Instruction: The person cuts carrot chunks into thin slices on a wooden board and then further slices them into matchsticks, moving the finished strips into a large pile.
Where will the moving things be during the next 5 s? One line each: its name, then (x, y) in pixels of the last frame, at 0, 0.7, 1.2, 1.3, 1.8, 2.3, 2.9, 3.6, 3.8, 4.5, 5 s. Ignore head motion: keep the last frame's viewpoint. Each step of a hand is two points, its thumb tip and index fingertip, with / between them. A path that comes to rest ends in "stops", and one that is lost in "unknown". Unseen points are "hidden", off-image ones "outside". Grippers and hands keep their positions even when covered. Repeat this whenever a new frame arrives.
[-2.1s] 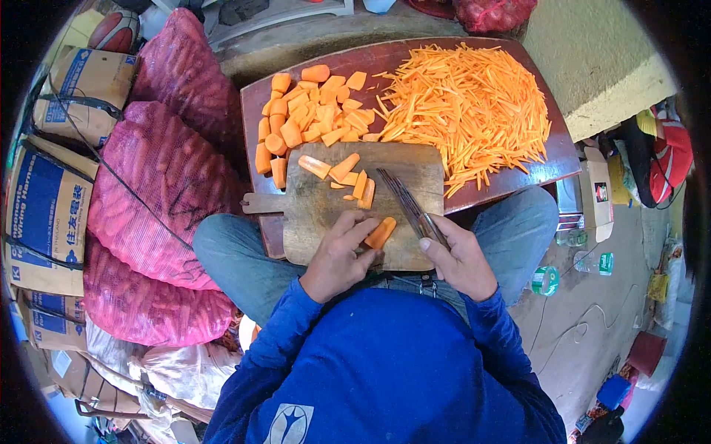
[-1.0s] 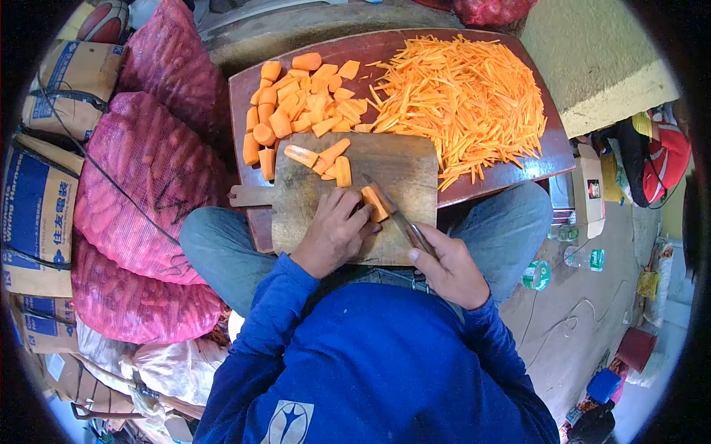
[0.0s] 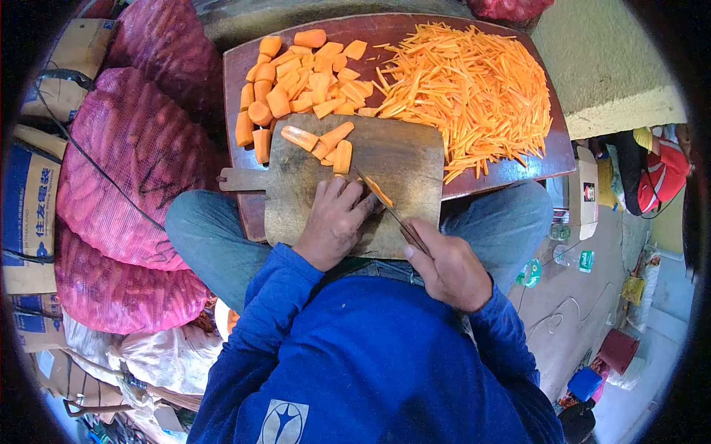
kitchen knife: (400, 222) (386, 210) (393, 228) (383, 212) (383, 213) (385, 219) (380, 216) (381, 208) (388, 220) (438, 146) (421, 192)
left hand: (361, 218)/(373, 200) (361, 217)/(376, 197) (362, 221)/(372, 200) (363, 221)/(372, 200) (364, 220)/(370, 200) (362, 221)/(367, 202) (361, 221)/(366, 202) (360, 218)/(364, 202) (341, 196)/(340, 188) (337, 175)/(334, 161) (340, 146)/(337, 134)
right hand: (408, 252)/(411, 223) (399, 248)/(400, 217) (401, 259)/(402, 230) (395, 247)/(398, 217) (394, 248)/(395, 220) (393, 250)/(394, 226) (391, 248)/(392, 222) (392, 241)/(393, 217) (405, 255)/(405, 232) (447, 177)/(446, 159) (429, 224)/(429, 206)

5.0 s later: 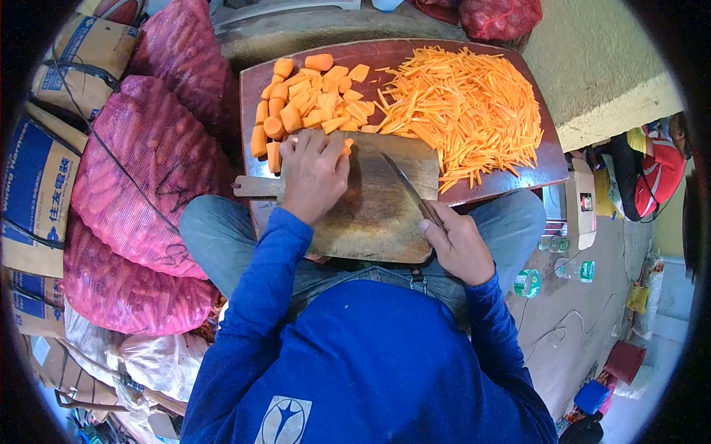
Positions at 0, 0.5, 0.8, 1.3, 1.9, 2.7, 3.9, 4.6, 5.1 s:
kitchen knife: (417, 196) (394, 206) (398, 222) (391, 217) (379, 206) (381, 213) (381, 214) (387, 200) (423, 180)
tapered carrot slab: (347, 144) (363, 185) (364, 187) (364, 188) (366, 189) (364, 193) (370, 191) (362, 192) hidden
left hand: (344, 156)/(342, 146) (371, 214)/(372, 196) (363, 216)/(371, 196) (359, 216)/(369, 192) (359, 216)/(369, 193) (358, 216)/(367, 195) (356, 222)/(364, 198) (354, 204)/(354, 194) (329, 156)/(327, 141)
right hand: (424, 225)/(424, 209) (408, 233)/(408, 226) (408, 253)/(407, 234) (396, 244)/(402, 228) (392, 235)/(392, 215) (387, 239)/(393, 221) (392, 241)/(397, 229) (397, 232)/(399, 216) (432, 206)/(431, 193)

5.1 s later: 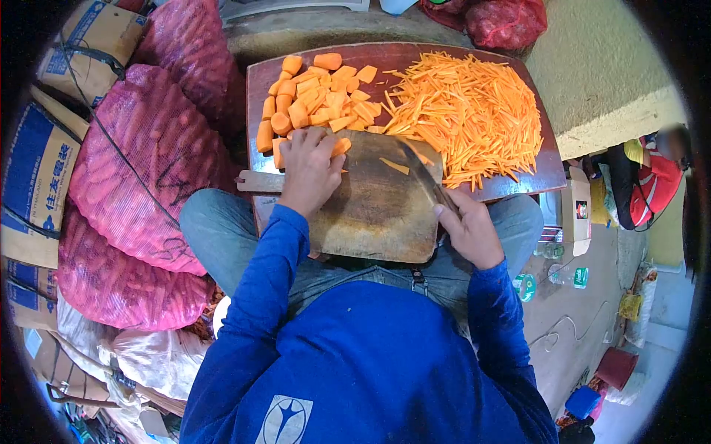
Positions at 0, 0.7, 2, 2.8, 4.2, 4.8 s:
kitchen knife: (429, 182) (439, 156) (396, 214) (382, 212) (403, 226) (385, 242)
rectangular carrot slab: (340, 147) hidden (379, 196) (375, 202) (393, 191) (389, 193)
left hand: (336, 154)/(335, 139) (380, 209)/(378, 192) (372, 224)/(377, 203) (366, 224)/(373, 206) (382, 189)/(386, 159) (359, 166)/(359, 140)
right hand: (437, 208)/(436, 195) (445, 182)/(446, 175) (405, 246)/(408, 226) (394, 247)/(398, 220) (405, 253)/(410, 228) (397, 275)/(405, 250)

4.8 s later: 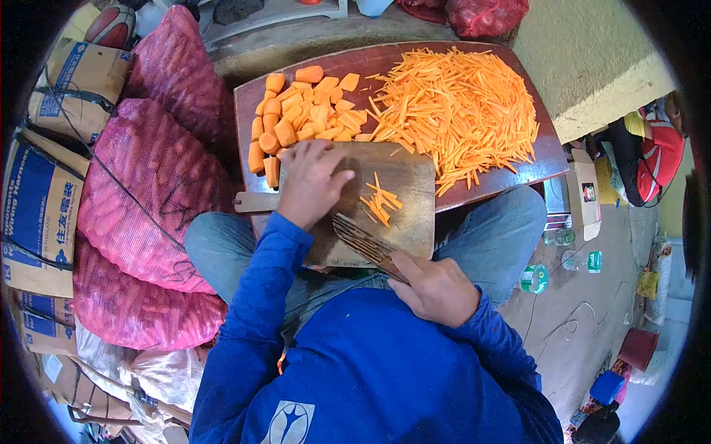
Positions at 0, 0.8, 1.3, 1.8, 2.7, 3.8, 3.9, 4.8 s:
kitchen knife: (378, 251) (405, 207) (402, 216) (396, 199) (386, 232) (374, 217) (376, 217) (369, 224)
short carrot slab: hidden (324, 162) (338, 176) (343, 170) (349, 199) (361, 209) stops
left hand: (347, 177)/(344, 152) (322, 172)/(326, 151) (323, 183)/(324, 164) (343, 184)/(337, 166) (352, 225)/(358, 208) (352, 223)/(355, 205) (353, 222)/(355, 204) (349, 225)/(349, 212)
right hand: (392, 283)/(398, 258) (415, 236)/(415, 217) (414, 244)/(416, 234) (401, 220)/(401, 205) (399, 264)/(400, 241) (385, 241)/(386, 223) (387, 243)/(387, 225) (381, 251)/(383, 232)

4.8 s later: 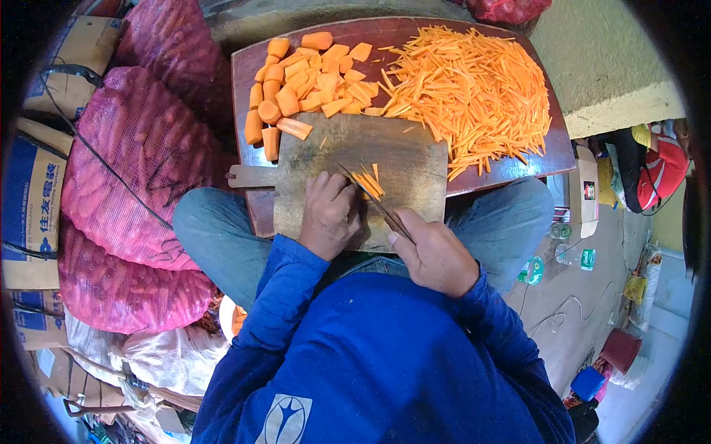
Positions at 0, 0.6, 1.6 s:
kitchen knife: (380, 208) (389, 210) (377, 222)
left hand: (355, 206)/(357, 192) (354, 203)/(352, 192) (333, 188)/(329, 183)
right hand: (392, 238)/(394, 217) (400, 239)/(403, 225) (391, 255)/(391, 238)

